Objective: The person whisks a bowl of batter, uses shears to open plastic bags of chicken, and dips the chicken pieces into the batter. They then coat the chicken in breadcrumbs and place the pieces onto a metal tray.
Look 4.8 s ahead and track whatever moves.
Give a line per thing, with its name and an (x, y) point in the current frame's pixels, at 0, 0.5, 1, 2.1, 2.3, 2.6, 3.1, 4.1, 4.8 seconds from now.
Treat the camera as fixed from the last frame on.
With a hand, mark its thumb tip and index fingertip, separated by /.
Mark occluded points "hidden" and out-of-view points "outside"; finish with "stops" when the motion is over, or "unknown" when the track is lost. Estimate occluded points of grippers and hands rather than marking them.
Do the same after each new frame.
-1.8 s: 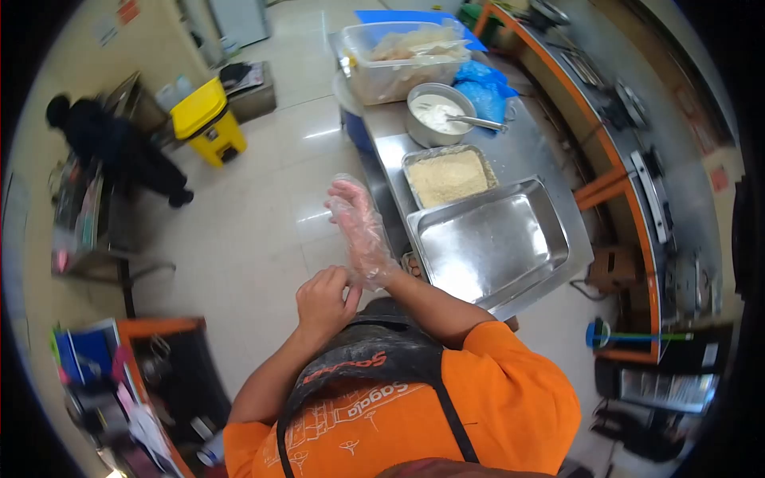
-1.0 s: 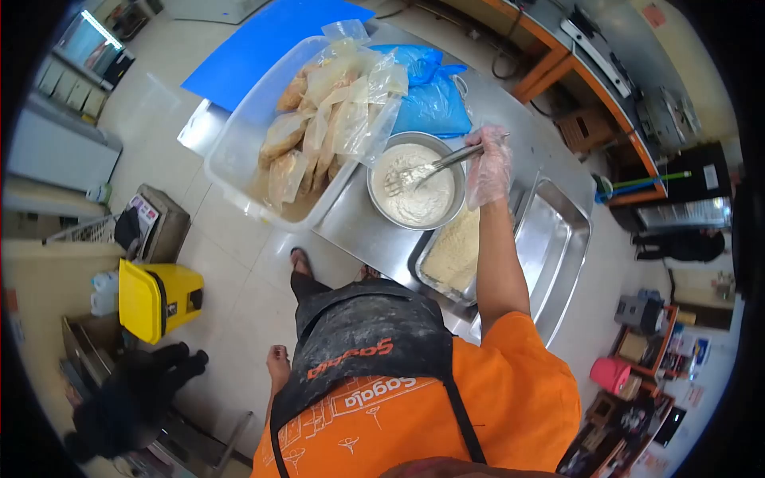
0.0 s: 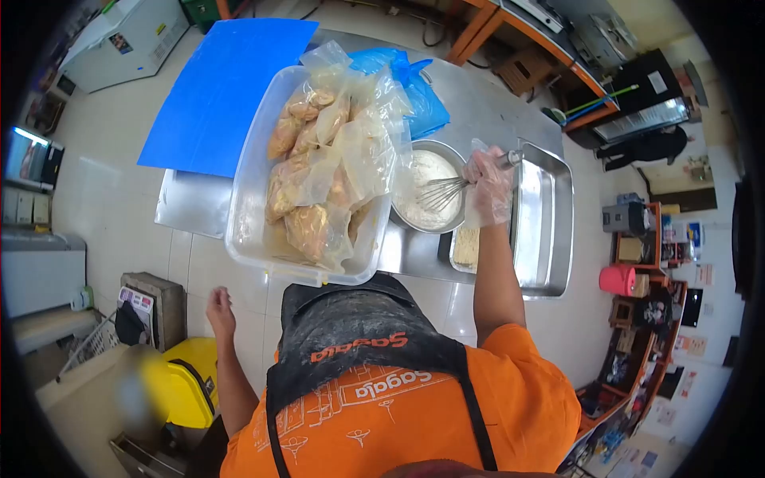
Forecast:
metal wire whisk: (466, 180) (484, 159) (469, 165) stops
left hand: (222, 290)/(227, 292) (250, 272)/(255, 267) (272, 254)/(276, 250) (286, 230)/(291, 228) stops
right hand: (476, 154)/(485, 159) (466, 139)/(477, 149) (461, 145)/(471, 147) (456, 136)/(466, 139) (454, 140)/(464, 145) (460, 142)/(471, 148) (467, 142)/(478, 144) (453, 139)/(464, 142) (463, 136)/(475, 140)

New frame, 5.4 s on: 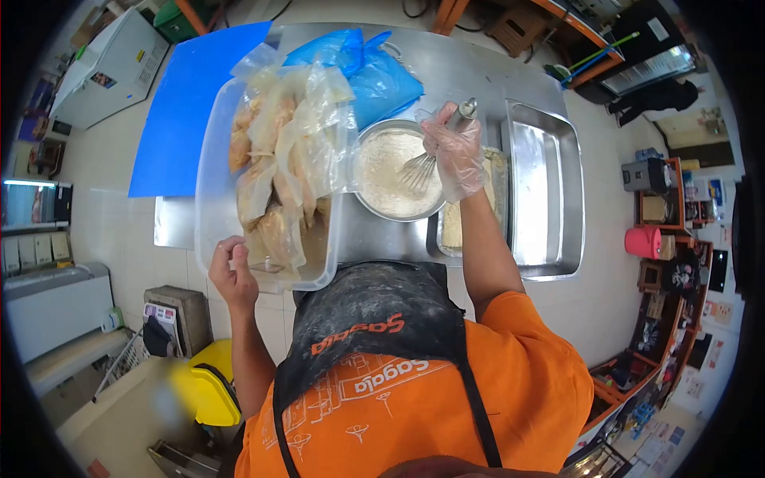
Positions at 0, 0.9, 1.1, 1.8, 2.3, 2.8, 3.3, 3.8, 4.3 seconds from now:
metal wire whisk: (434, 151) (417, 140) (408, 146) (431, 149) (413, 166) (415, 148) (417, 147) (416, 155) (422, 140)
right hand: (421, 121)/(441, 131) (394, 132)/(409, 136) (391, 126)/(407, 124) (423, 125)/(440, 131) (396, 149)/(419, 151) (405, 132)/(419, 135) (411, 121)/(427, 122) (399, 133)/(416, 135) (412, 113)/(429, 117)

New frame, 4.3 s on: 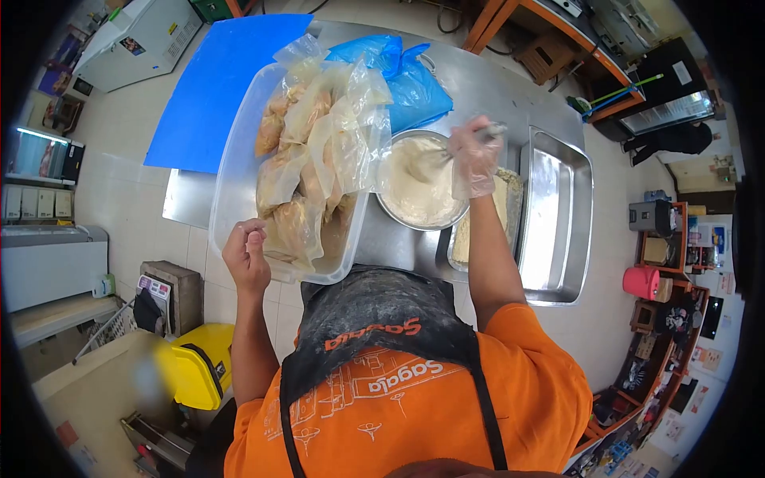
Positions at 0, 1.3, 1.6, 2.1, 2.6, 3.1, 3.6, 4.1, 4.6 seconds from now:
metal wire whisk: (453, 153) (458, 173) (452, 175) (451, 162) (448, 153) (424, 143) (441, 155) (447, 158) (449, 180)
right hand: (446, 126)/(462, 132) (456, 137)/(469, 153) (450, 147)/(463, 156) (450, 138)/(462, 151) (450, 129)/(460, 142) (416, 111)/(433, 117) (416, 132)/(432, 138) (442, 137)/(454, 148) (441, 159)/(456, 169)

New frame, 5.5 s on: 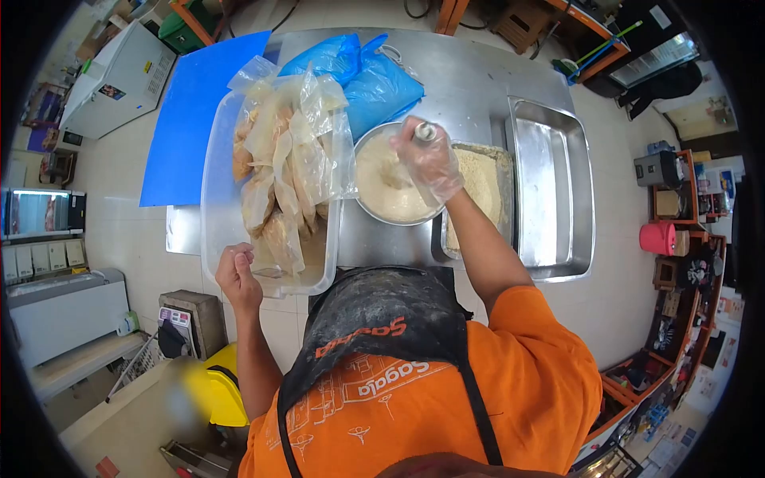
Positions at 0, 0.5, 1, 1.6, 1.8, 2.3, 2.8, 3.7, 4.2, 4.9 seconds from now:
metal wire whisk: (406, 160) (386, 155) (391, 142) (416, 138) (430, 166) (426, 138) (410, 137) (420, 136) (390, 170) (425, 161)
right hand: (389, 140)/(404, 148) (367, 136)/(381, 140) (387, 106)/(402, 112) (440, 101)/(452, 117) (428, 150)/(447, 156) (432, 106)/(445, 113) (403, 92)/(414, 97) (434, 99)/(433, 102) (370, 170)/(391, 165) (408, 148)/(420, 156)

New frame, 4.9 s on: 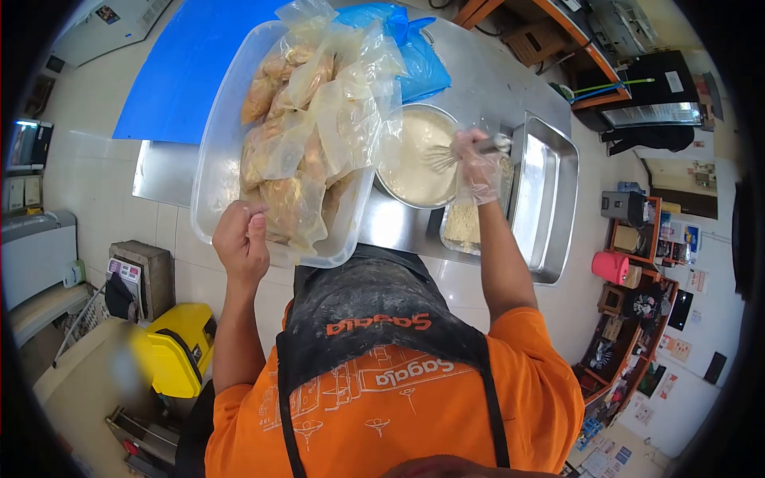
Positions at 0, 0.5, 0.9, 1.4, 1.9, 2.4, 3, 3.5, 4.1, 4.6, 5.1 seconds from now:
metal wire whisk: (464, 152) (453, 144) (463, 143) (454, 133) (465, 133) (467, 130) (440, 135) (453, 136) (469, 129) (474, 131) (474, 125)
right hand: (451, 135)/(459, 146) (449, 123)/(457, 129) (466, 120)/(476, 131) (452, 110)/(464, 123) (464, 103)/(475, 114) (461, 99)/(470, 105) (438, 112)/(451, 117) (444, 109)/(458, 113) (466, 100)/(478, 107) (486, 95)/(498, 104) (483, 94)/(492, 101)

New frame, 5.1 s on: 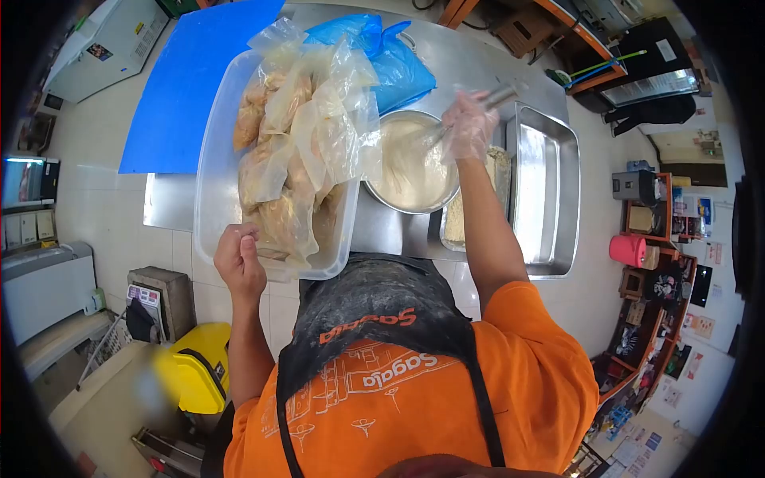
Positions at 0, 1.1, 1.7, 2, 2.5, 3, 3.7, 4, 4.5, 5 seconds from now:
metal wire whisk: (454, 124) (427, 135) (437, 136) (432, 137) (423, 123) (432, 122) (441, 135) (437, 149) (415, 132) (407, 138)
left hand: (246, 232)/(255, 230) (251, 232)/(258, 234) (251, 229)/(257, 230) (250, 228)/(258, 231) (248, 232)/(256, 232) (253, 230)/(259, 230) (414, 246)/(413, 246) (374, 194)/(373, 200) (367, 180)/(365, 182) (369, 182)/(366, 182)
right hand: (459, 91)/(470, 97) (425, 113)/(439, 109) (433, 110)/(447, 110) (427, 114)/(443, 110) (410, 103)/(425, 103) (437, 92)/(451, 98) (426, 105)/(449, 119) (425, 134)/(441, 139) (382, 120)/(398, 124) (393, 116)/(409, 114)

